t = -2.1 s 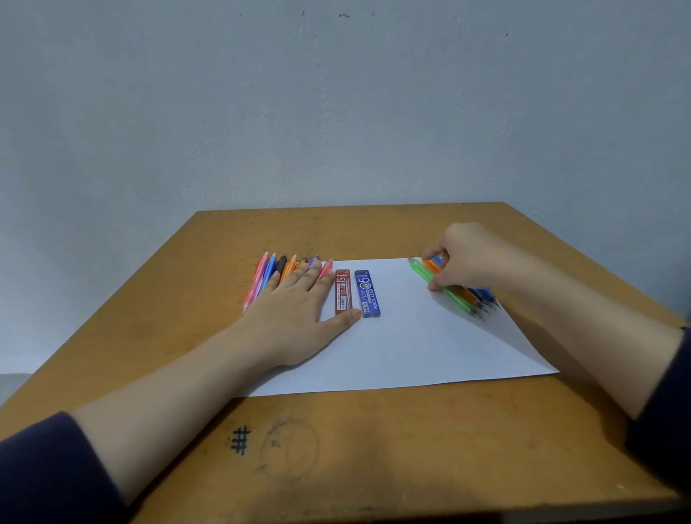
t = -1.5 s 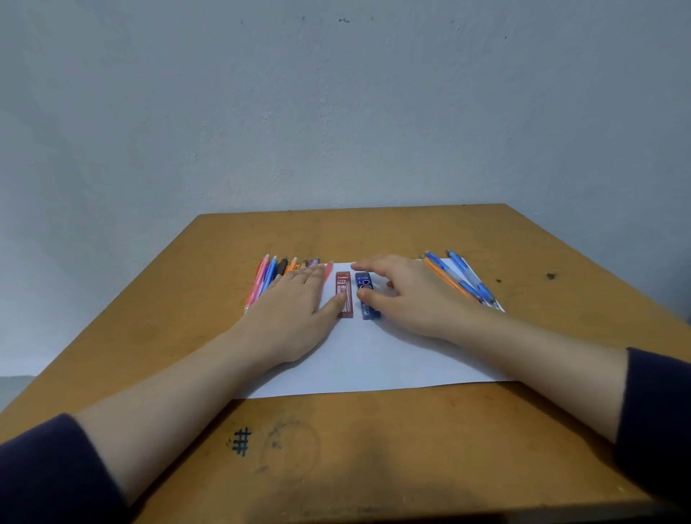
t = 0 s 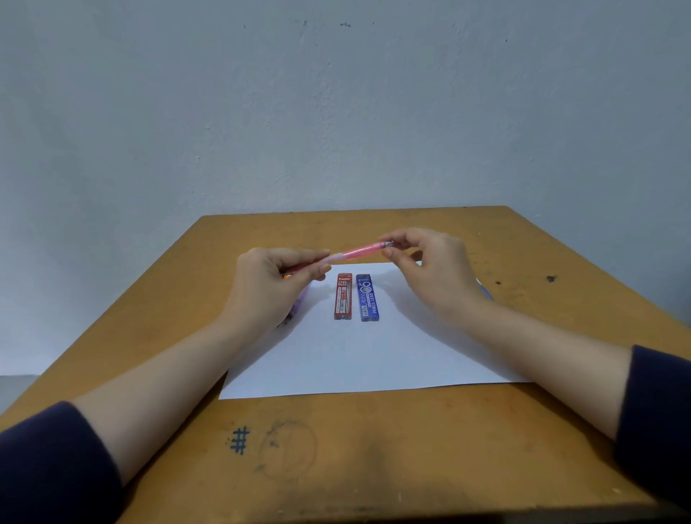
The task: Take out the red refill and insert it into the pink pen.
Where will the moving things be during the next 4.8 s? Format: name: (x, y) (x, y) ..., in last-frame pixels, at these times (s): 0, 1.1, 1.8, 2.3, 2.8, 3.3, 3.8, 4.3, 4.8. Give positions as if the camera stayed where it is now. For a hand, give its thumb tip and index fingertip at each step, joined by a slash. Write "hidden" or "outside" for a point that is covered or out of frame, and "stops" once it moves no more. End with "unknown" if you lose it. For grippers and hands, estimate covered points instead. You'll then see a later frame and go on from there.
pink mechanical pencil: (336, 257) (322, 258) (328, 260) (335, 261) (321, 255) (321, 254) (333, 253) (369, 268) (376, 255)
small clear pencil cap: (390, 244) (386, 293) stops
tiny pencil eraser plug: hidden (372, 243) (378, 246) (386, 249) (397, 286) (396, 304) stops
left hand: (327, 263)/(332, 249) (317, 260)/(315, 247) (321, 264)/(324, 251) (324, 267)/(329, 252) (312, 258)/(316, 246) (313, 257)/(315, 246) (323, 261)/(325, 247) (342, 289)/(369, 258) (349, 283)/(364, 252)
right hand: (387, 247)/(378, 238) (396, 281)/(380, 287) (396, 247)/(388, 238) (391, 248)/(387, 242) (398, 282)/(392, 280) (391, 302)/(393, 299) (387, 255)/(386, 232) (382, 245)/(388, 223) (380, 241)/(393, 212)

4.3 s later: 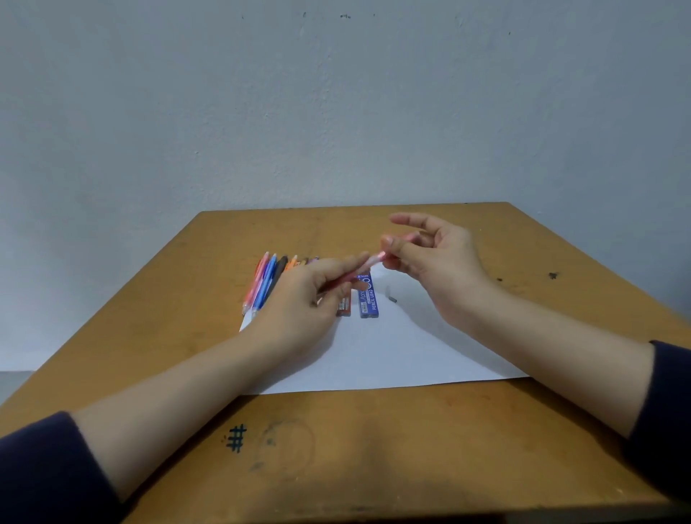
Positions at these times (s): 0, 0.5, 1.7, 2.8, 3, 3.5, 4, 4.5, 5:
pink mechanical pencil: (368, 264) (376, 250) (409, 310) stops
red lead refill case: (344, 300) (344, 300) (344, 300) (340, 293) (334, 288) (333, 267) (349, 251) (352, 252) (355, 249)
left hand: (341, 284)/(369, 254) (349, 279)/(364, 247) (364, 320)/(344, 266) (364, 304)/(350, 282) (343, 296)/(340, 285) (320, 277)/(331, 265) (327, 272)/(336, 256) (328, 271)/(341, 255) (326, 265)/(335, 249)
right hand: (382, 240)/(389, 218) (380, 236)/(393, 206) (392, 278)/(385, 264) (353, 307)/(344, 273) (357, 309)/(352, 272) (357, 309)/(353, 275) (385, 241)/(381, 224) (384, 247)/(377, 231) (391, 238)/(381, 223)

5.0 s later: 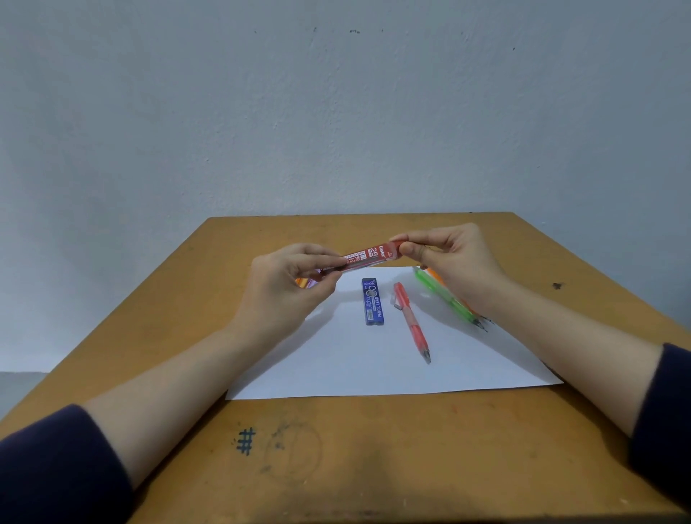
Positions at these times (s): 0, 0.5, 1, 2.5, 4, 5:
red lead refill case: (365, 258) (377, 256) (398, 238) (390, 246) stops
left hand: (334, 272)/(343, 257) (354, 283)/(366, 261) (345, 248)/(360, 244) (303, 234)/(382, 278) (301, 232)/(381, 276) (302, 234)/(385, 280)
right hand: (398, 247)/(389, 233) (374, 269)/(370, 246) (388, 247)/(386, 213) (411, 240)/(377, 224) (418, 239)/(377, 233) (407, 236)/(376, 214)

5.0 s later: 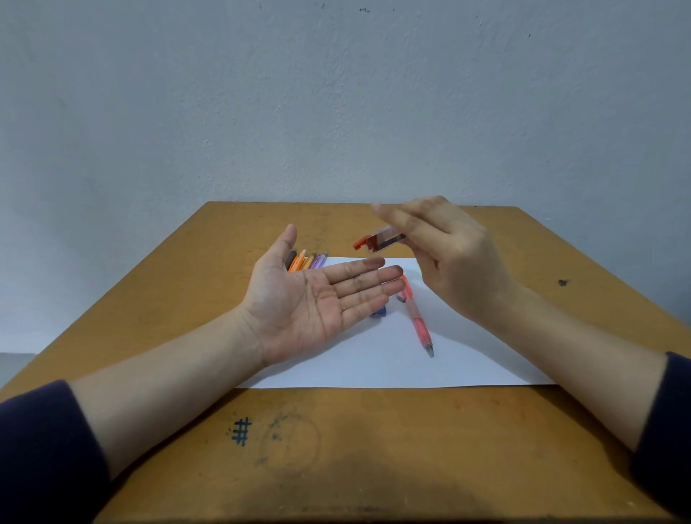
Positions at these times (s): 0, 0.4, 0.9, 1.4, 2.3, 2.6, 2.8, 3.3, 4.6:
left hand: (304, 219)/(389, 270) (305, 219)/(387, 271) (305, 218)/(388, 270) (304, 219)/(388, 270) (304, 219)/(386, 269) (304, 220)/(387, 269) (319, 228)/(384, 268) (361, 270)/(376, 275) (352, 272)/(380, 280)
right hand: (413, 226)/(382, 201) (413, 223)/(378, 214) (415, 225)/(380, 212) (419, 223)/(381, 202) (420, 222)/(383, 220) (420, 222)/(383, 223) (419, 223)/(382, 221) (413, 224)/(375, 220) (408, 222)/(385, 193)

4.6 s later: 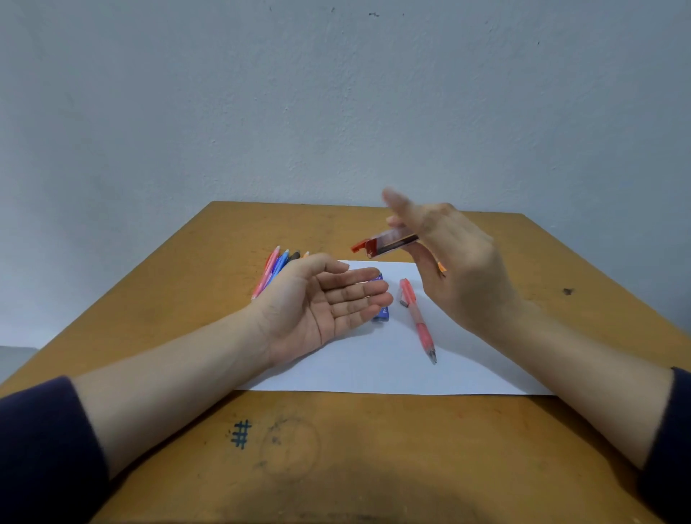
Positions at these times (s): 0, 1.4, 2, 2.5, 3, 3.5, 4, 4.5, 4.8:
red lead refill case: (391, 240) (385, 245) (383, 246) (381, 248) (390, 238) (393, 243) (395, 251) (411, 243) (413, 241)
thin pencil lead: hidden hidden hidden hidden hidden (356, 248) (354, 249) (346, 236) (339, 255)
left hand: (356, 276)/(384, 284) (363, 272)/(376, 271) (363, 266)/(372, 271) (356, 264)/(360, 270) (356, 261)/(358, 241) (347, 257)/(352, 247) (347, 254)/(352, 246) (324, 233)/(325, 226) (326, 236)/(328, 227)
right hand: (414, 227)/(392, 197) (412, 228)/(380, 223) (414, 231)/(379, 222) (412, 234)/(376, 226) (414, 232)/(386, 213) (404, 251)/(381, 216) (395, 262)/(377, 220) (407, 257)/(394, 219) (405, 256)/(399, 199)

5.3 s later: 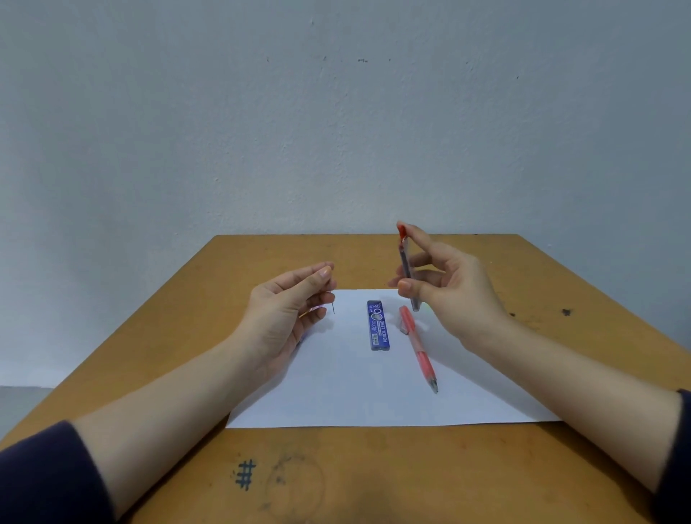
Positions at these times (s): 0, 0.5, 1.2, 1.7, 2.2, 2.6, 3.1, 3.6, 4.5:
pink mechanical pencil: (418, 346) (418, 346) (418, 346) (418, 346) (418, 346) (418, 346) (418, 346) (418, 347) (404, 292)
red lead refill case: (408, 269) (412, 270) (378, 300) (346, 341) (344, 352) (349, 340) stops
thin pencil lead: (333, 297) (333, 297) (327, 295) (324, 295) (323, 294) (323, 294) (323, 295) (324, 297) (340, 274)
right hand: (397, 284)/(398, 223) (402, 279)/(398, 229) (375, 299)/(361, 283) (346, 356)/(330, 312) (335, 362)/(325, 324) (336, 358)/(327, 329) (385, 301)/(372, 280) (398, 336)/(403, 311) (404, 285)/(384, 276)

